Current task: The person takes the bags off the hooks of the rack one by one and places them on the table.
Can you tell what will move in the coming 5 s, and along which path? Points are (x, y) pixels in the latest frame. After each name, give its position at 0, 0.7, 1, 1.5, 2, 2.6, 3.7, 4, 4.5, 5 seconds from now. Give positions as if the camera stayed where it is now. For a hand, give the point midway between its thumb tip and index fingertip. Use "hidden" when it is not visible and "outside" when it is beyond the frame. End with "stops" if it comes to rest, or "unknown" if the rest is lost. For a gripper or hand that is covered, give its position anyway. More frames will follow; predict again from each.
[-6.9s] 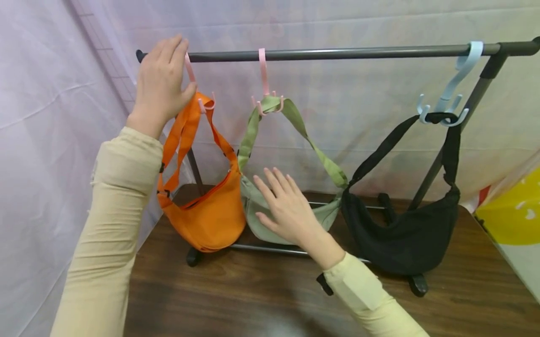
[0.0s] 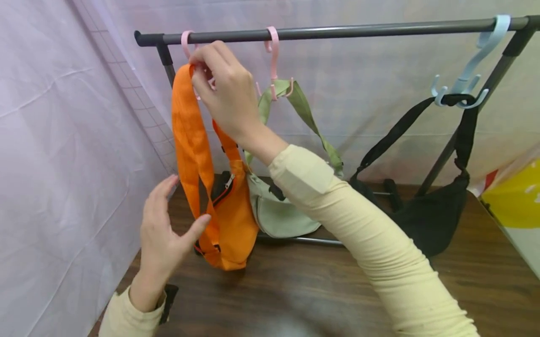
orange shoulder bag: (235, 227) (232, 226) (223, 228) (203, 236) (202, 271) (201, 290) (198, 284) (204, 287) (215, 280) (219, 275)
left hand: (202, 194) (218, 249) (206, 250) (165, 266) (144, 271) (151, 272) (143, 265) (148, 265) (157, 254) (168, 243)
right hand: (205, 69) (204, 68) (210, 69) (215, 95) (226, 148) (240, 180) (250, 230) (262, 245) (275, 251) (276, 250)

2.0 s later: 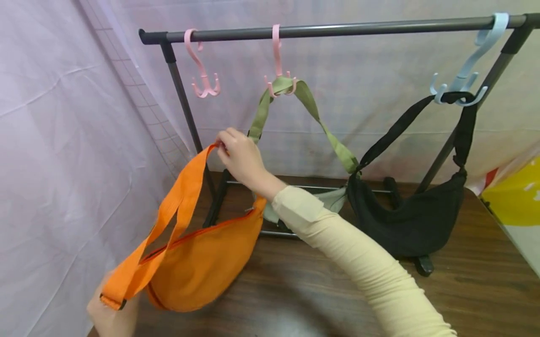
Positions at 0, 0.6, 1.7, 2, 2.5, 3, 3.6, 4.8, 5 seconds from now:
orange shoulder bag: (205, 265) (203, 283) (201, 278) (207, 281) (218, 276) (221, 270) (219, 263) (215, 262) (213, 262)
left hand: (148, 265) (155, 266) (147, 258) (152, 259) (161, 248) (171, 238) (177, 228) (182, 229) (182, 230)
right hand: (228, 146) (241, 177) (251, 226) (263, 241) (276, 247) (277, 246) (271, 237) (259, 237) (257, 237)

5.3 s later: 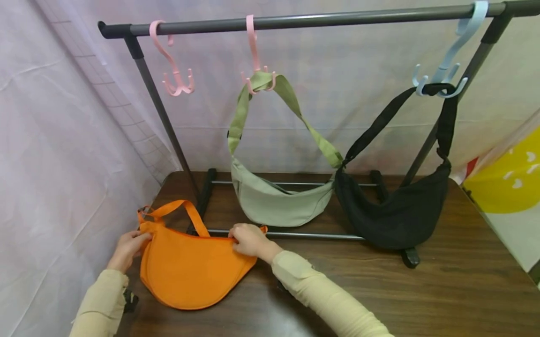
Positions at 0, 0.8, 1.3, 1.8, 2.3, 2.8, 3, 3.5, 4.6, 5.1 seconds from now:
left hand: (164, 236) (162, 239) (154, 232) (172, 200) (210, 167) (227, 134) (238, 114) (259, 59) (261, 34) unknown
right hand: (242, 238) (239, 242) (238, 237) (255, 217) (279, 200) (296, 187) (300, 183) (305, 177) (302, 154) unknown

